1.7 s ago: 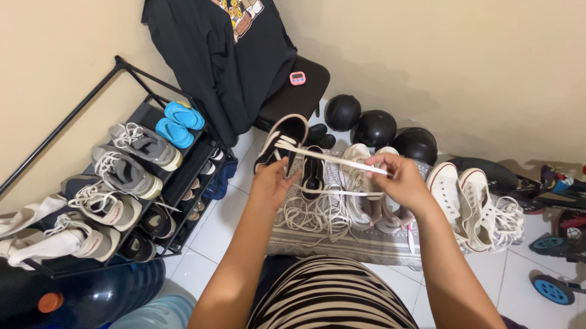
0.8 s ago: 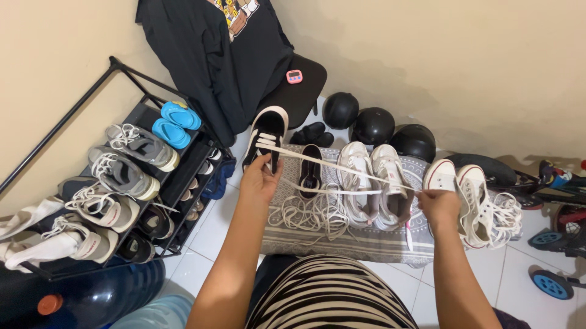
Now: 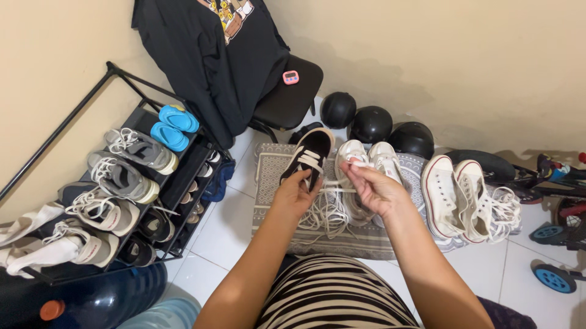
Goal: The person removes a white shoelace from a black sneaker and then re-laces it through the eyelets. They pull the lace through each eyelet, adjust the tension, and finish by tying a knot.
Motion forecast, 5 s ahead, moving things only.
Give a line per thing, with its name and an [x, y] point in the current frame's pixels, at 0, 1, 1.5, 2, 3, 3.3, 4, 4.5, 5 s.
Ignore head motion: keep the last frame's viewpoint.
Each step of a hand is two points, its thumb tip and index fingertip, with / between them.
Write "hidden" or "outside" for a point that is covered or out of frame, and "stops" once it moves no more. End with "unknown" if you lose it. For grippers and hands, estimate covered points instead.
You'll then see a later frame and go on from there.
black sneaker with white stripe: [309, 158] [311, 153] [264, 149] [258, 148] [259, 151] [274, 154] [310, 162] [318, 155] [332, 158]
white shoelace: [330, 186] [321, 170] [321, 160] [325, 169] [323, 161] [318, 180] [325, 179] [323, 163] [328, 155]
left hand: [308, 173]/[304, 168] [310, 169]/[300, 166] [269, 161]/[264, 160] [262, 159]/[259, 159] [263, 159]/[260, 158] [277, 163]/[273, 162] [309, 175]/[304, 173] [320, 173]/[316, 170] [294, 160]/[284, 145]
right hand: [355, 167]/[353, 162] [325, 179]/[325, 174] [380, 170]/[380, 168] [403, 185]/[401, 182] [397, 169]/[387, 178] [362, 169]/[357, 169] [335, 180]/[331, 173] [337, 160]/[331, 161] [344, 151]/[340, 156]

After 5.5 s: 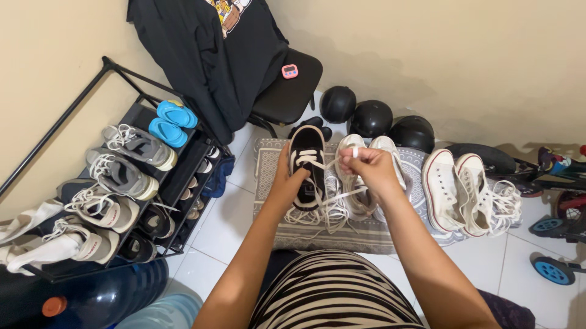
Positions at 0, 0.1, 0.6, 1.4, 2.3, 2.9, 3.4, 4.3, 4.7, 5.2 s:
black sneaker with white stripe: [307, 164] [303, 163] [316, 157] [289, 163] [249, 161] [309, 170] [315, 174] [321, 176] [325, 176] [320, 172]
white shoelace: [330, 175] [327, 176] [333, 171] [324, 159] [326, 162] [327, 180] [333, 172] [336, 171] [338, 172] [334, 169]
left hand: [306, 171]/[290, 141] [301, 167]/[285, 141] [320, 173]/[284, 132] [291, 163]/[267, 146] [251, 154]/[232, 150] [314, 174]/[292, 151] [319, 174]/[302, 154] [323, 178]/[308, 158] [327, 181]/[313, 156] [325, 177]/[302, 153]
right hand: [347, 159]/[343, 154] [356, 159]/[351, 154] [334, 192]/[342, 155] [361, 164]/[360, 159] [406, 179]/[411, 183] [341, 181]/[338, 173] [349, 164]/[342, 158] [340, 177]/[348, 161] [342, 168]/[352, 154] [340, 169]/[353, 158]

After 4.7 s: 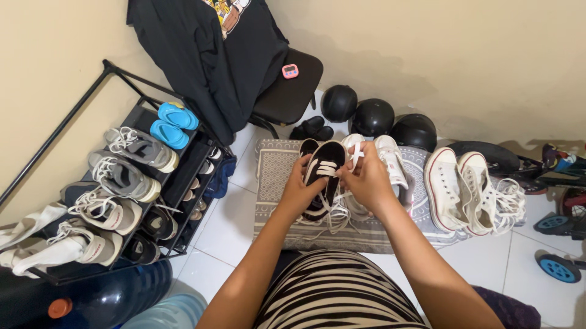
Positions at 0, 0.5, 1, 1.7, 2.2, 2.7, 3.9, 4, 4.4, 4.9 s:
black sneaker with white stripe: [323, 175] [319, 171] [319, 169] [316, 167] [316, 161] [309, 169] [301, 161] [301, 161] [296, 160] [294, 160]
white shoelace: [336, 171] [332, 168] [328, 166] [326, 161] [326, 155] [316, 161] [315, 157] [315, 157] [315, 160] [322, 177]
left hand: [326, 180]/[311, 155] [324, 176]/[300, 152] [325, 178]/[300, 150] [323, 174]/[293, 148] [326, 165]/[292, 147] [291, 156]/[312, 155] [296, 160]/[296, 146] [295, 159]/[296, 146] [285, 156]/[288, 144] [282, 156]/[288, 146]
right hand: [341, 167]/[351, 152] [339, 168]/[352, 156] [331, 170]/[335, 166] [337, 175]/[331, 165] [336, 165]/[331, 155] [326, 171]/[325, 163] [322, 172]/[325, 163] [322, 171]/[324, 162] [328, 182]/[330, 177] [355, 215]/[355, 213]

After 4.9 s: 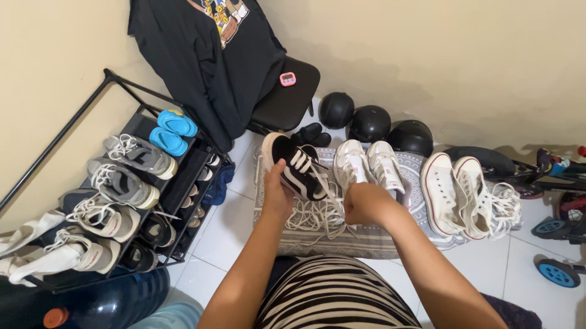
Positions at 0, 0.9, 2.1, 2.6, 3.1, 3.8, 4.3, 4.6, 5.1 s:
black sneaker with white stripe: [295, 166] [312, 178] [310, 172] [303, 165] [311, 168] [324, 161] [326, 164] [326, 165] [319, 154]
white shoelace: [322, 183] [323, 173] [322, 162] [318, 162] [318, 164] [330, 166] [331, 167] [331, 166] [327, 151]
left hand: [283, 162]/[289, 152] [302, 162]/[316, 163] [295, 156]/[313, 155] [285, 155]/[302, 151] [294, 155]/[311, 150] [315, 175]/[303, 136] [315, 172]/[308, 143] [315, 171]/[307, 145] [329, 180]/[289, 133]
right hand: [354, 220]/[355, 218] [330, 176]/[331, 173] [329, 174]/[332, 168] [331, 185]/[330, 180] [329, 174]/[334, 158] [338, 166]/[341, 165] [340, 163]/[346, 162] [341, 163]/[350, 162] [340, 168]/[339, 159]

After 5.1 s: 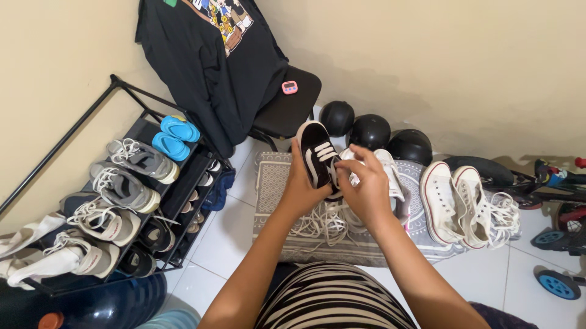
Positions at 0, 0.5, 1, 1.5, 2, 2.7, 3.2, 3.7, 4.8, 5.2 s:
black sneaker with white stripe: [320, 158] [319, 154] [282, 150] [289, 150] [305, 155] [300, 148] [316, 159] [294, 149] [324, 188] [330, 180]
white shoelace: [328, 155] [330, 155] [322, 167] [365, 149] [328, 159] [320, 157] [329, 161] [328, 159] [324, 186] [323, 183]
left hand: [330, 184]/[290, 137] [334, 186]/[293, 136] [299, 173]/[252, 140] [302, 176]/[256, 138] [321, 179]/[271, 143] [314, 173]/[268, 133] [321, 187]/[290, 137] [309, 177]/[258, 141] [321, 186]/[316, 179] [321, 177]/[314, 174]
right hand: [341, 172]/[339, 163] [334, 179]/[334, 171] [358, 181]/[354, 186] [442, 146]/[447, 154] [338, 176]/[342, 173] [324, 182]/[331, 178] [340, 172]/[337, 163] [352, 177]/[352, 169] [349, 178]/[343, 156] [327, 189]/[334, 183]

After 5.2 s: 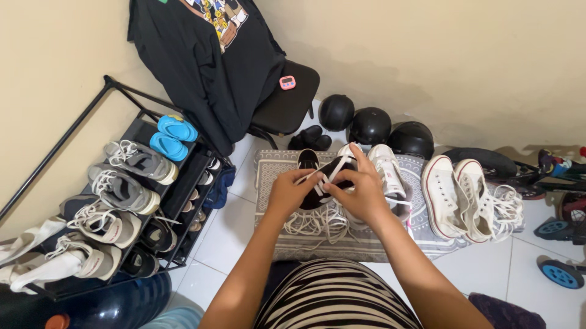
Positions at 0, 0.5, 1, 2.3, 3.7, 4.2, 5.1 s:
black sneaker with white stripe: [330, 178] [327, 183] [309, 189] [264, 178] [326, 174] [333, 178] [332, 178]
white shoelace: [322, 182] [327, 187] [343, 174] [376, 168] [329, 187] stops
left hand: [320, 175]/[313, 172] [326, 183]/[313, 174] [313, 196]/[298, 179] [265, 177]/[250, 177] [326, 183]/[312, 168] [326, 177]/[316, 170] [325, 175]/[317, 169]
right hand: [326, 188]/[334, 181] [335, 175]/[338, 182] [380, 145]/[373, 151] [516, 132]/[507, 119] [338, 176]/[339, 172] stops

